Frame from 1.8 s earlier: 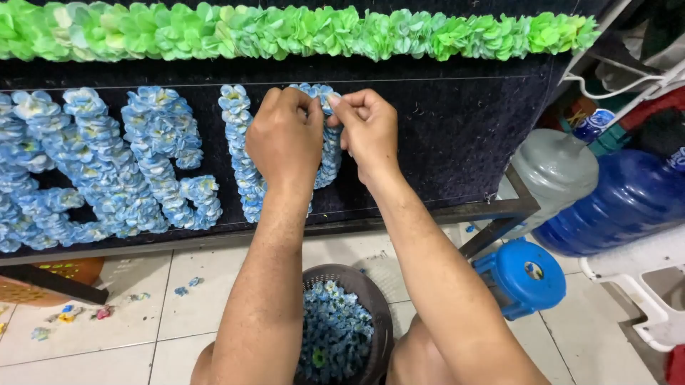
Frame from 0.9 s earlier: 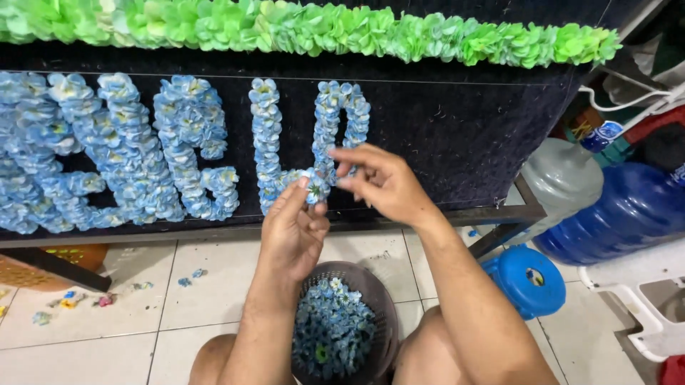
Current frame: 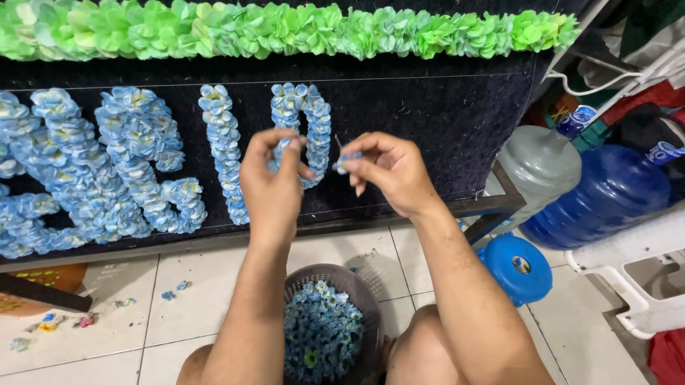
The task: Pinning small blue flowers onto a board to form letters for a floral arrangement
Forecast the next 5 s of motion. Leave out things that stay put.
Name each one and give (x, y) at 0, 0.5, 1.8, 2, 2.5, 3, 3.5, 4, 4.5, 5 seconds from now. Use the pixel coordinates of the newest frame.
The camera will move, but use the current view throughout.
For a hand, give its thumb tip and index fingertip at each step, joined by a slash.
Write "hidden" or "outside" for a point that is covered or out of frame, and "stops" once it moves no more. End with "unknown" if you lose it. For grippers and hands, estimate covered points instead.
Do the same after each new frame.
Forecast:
small blue flower: (346, 163) (341, 126) (327, 148) (333, 131) (318, 108) (308, 100) (306, 98) (306, 98) (306, 98) hidden
small blue flower: hidden hidden hidden hidden hidden hidden (253, 161) (305, 178) (317, 150) (300, 116)
left hand: (291, 141)/(294, 136) (287, 123)/(284, 122) (285, 126)/(291, 125) (295, 100)/(284, 103) (291, 96)/(286, 104) (292, 94)/(286, 105) (262, 172)/(253, 151) (292, 183)/(296, 186) (281, 189)/(277, 175) (273, 186)/(276, 173)
right hand: (346, 166)/(345, 154) (343, 126)/(340, 115) (326, 151)/(327, 146) (334, 132)/(334, 121) (319, 109)/(319, 102) (307, 98)/(307, 102) (350, 112)/(341, 95) (297, 189)/(298, 170) (318, 156)/(316, 138) (297, 113)/(313, 117)

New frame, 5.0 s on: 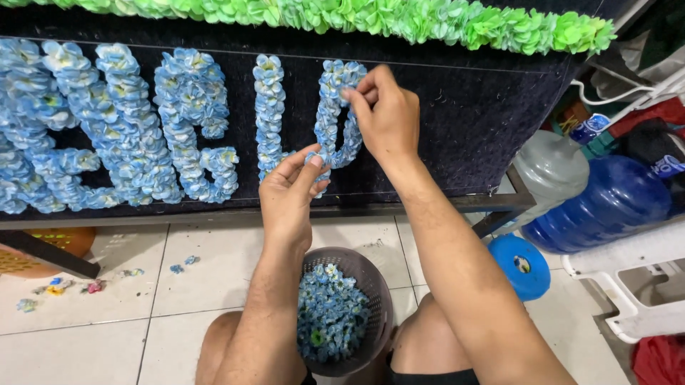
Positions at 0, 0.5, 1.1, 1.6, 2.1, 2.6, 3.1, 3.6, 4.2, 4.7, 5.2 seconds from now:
small blue flower: (315, 159) (349, 147) (341, 106) (335, 108) (335, 108) (335, 108) hidden hidden hidden hidden hidden
small blue flower: hidden hidden hidden hidden hidden hidden (363, 183) (348, 157) (339, 127) (342, 123) hidden
small blue flower: hidden hidden hidden hidden hidden hidden (323, 186) (315, 196) (328, 184) (341, 173) (354, 132)
left hand: (319, 158)/(319, 147) (329, 161)/(336, 160) (339, 325)/(343, 318) (340, 352)/(335, 340) (346, 334)/(345, 333) (370, 250)/(375, 246) (325, 188)/(328, 172) (314, 183)/(307, 190) (310, 160)/(315, 138) (342, 192)/(333, 140) (326, 188)/(330, 175)
right hand: (345, 91)/(361, 96) (351, 146)/(348, 135) (338, 105)/(359, 115) (341, 215)/(347, 214) (354, 226)/(351, 219) (367, 226)/(362, 216) (363, 189)/(368, 183) (351, 158)/(348, 144) (342, 125)/(344, 118) (337, 178)/(341, 169) (356, 139)/(354, 128)

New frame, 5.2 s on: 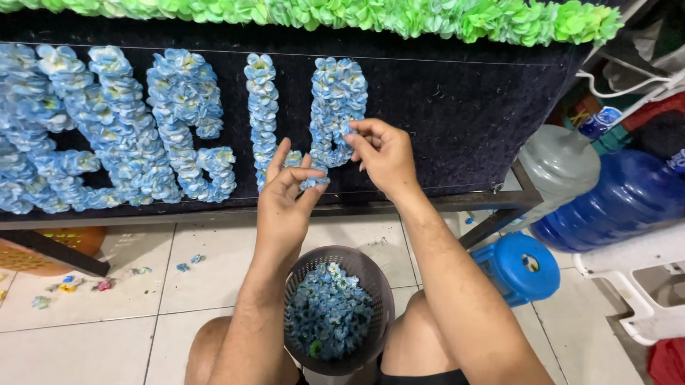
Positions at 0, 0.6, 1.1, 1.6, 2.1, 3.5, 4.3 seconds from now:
small blue flower: (318, 182) (306, 171) (331, 174) (374, 177) (358, 188) (339, 188) (339, 186)
left hand: (319, 186)/(323, 174) (307, 172)/(302, 165) (326, 176)/(322, 171) (340, 153)/(334, 136) (335, 168)/(333, 153) (351, 352)/(346, 347) (354, 221)/(350, 212)
right hand: (350, 138)/(348, 126) (366, 120)/(370, 141) (336, 181)/(339, 161) (377, 179)/(373, 158) (362, 188)/(354, 147) (343, 192)/(358, 197) (364, 230)/(354, 219)

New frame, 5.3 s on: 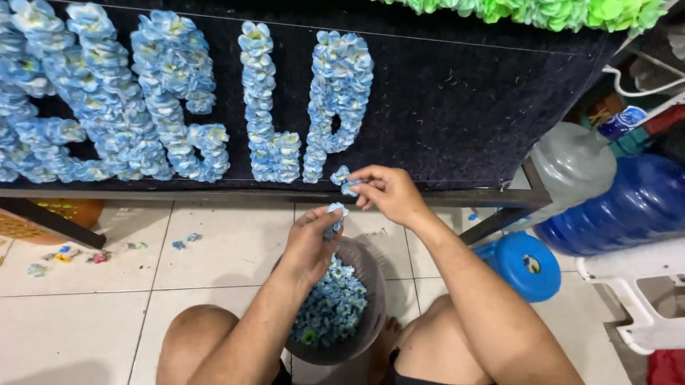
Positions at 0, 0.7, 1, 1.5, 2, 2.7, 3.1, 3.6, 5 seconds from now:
small blue flower: (350, 187) (338, 168) (338, 168) (338, 168) (338, 168) hidden hidden hidden hidden
small blue flower: (337, 211) (356, 198) (361, 179) (337, 162) (338, 162) hidden hidden hidden hidden
small blue flower: hidden hidden (334, 214) (327, 213) (347, 180) (338, 164) (336, 160) (336, 160) hidden
small blue flower: hidden hidden hidden hidden (334, 215) (333, 192) (335, 188) (348, 170) (336, 166)
left hand: (341, 210)/(335, 209) (344, 201)/(348, 200) (335, 189)/(333, 179) (327, 201)/(328, 199) (336, 212)/(336, 187) (331, 193)/(330, 190) (332, 186)/(330, 190) (331, 164)/(329, 166) (296, 161)/(306, 153)
right hand: (355, 188)/(351, 174) (356, 199)/(352, 188) (363, 182)/(360, 171) (339, 161)/(345, 163) (352, 178)/(348, 170) (341, 159)/(341, 156) (338, 174)/(344, 178) (352, 171)/(349, 161) (346, 165)/(337, 157)

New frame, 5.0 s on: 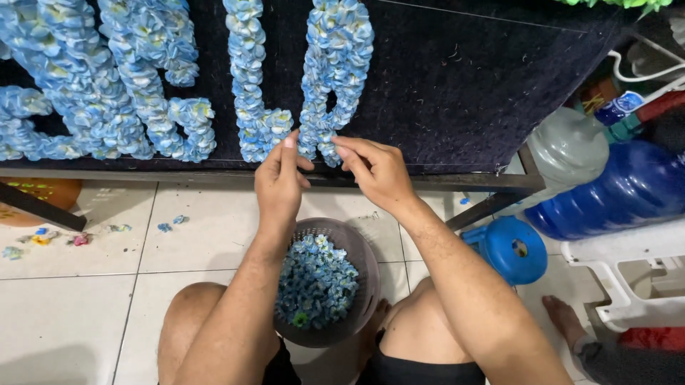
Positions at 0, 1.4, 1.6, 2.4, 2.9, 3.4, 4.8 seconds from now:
handful of blue flowers: hidden hidden hidden (362, 274) (371, 256) (385, 225) (363, 208)
small blue flower: hidden hidden hidden hidden (386, 228) (391, 183) (366, 156)
left hand: (288, 141)/(298, 134) (346, 283)/(347, 270) (352, 283)/(346, 271) (369, 265)/(347, 259) (372, 230)/(372, 227) (388, 196)/(392, 196) (368, 182)/(362, 185)
right hand: (342, 147)/(331, 138) (361, 268)/(352, 254) (360, 267)/(360, 260) (384, 248)/(379, 237) (386, 240)/(376, 226) (397, 187)/(393, 179) (373, 154)/(378, 151)

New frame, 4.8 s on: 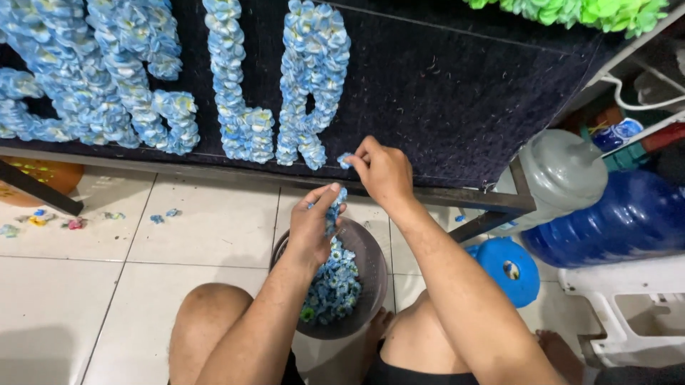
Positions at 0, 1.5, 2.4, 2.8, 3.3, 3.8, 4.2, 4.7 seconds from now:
small blue flower: (340, 196) (359, 179) (345, 161) stops
small blue flower: hidden hidden (330, 188) (347, 185) (352, 163) (342, 158) stops
small blue flower: hidden hidden hidden hidden (341, 192) (337, 189) (340, 184) (369, 167)
left hand: (339, 185)/(336, 188) (352, 185)/(352, 183) (336, 193)/(334, 190) (354, 193)/(352, 189) (344, 194)/(344, 188) (339, 191)/(340, 189) (341, 188)/(339, 189) (334, 193)/(340, 191)
right hand: (351, 160)/(356, 157) (362, 182)/(358, 170) (351, 161)/(351, 155) (354, 185)/(351, 176) (356, 165)/(353, 157) (350, 157)/(348, 152) (345, 171)/(351, 171) (366, 174)/(366, 160)

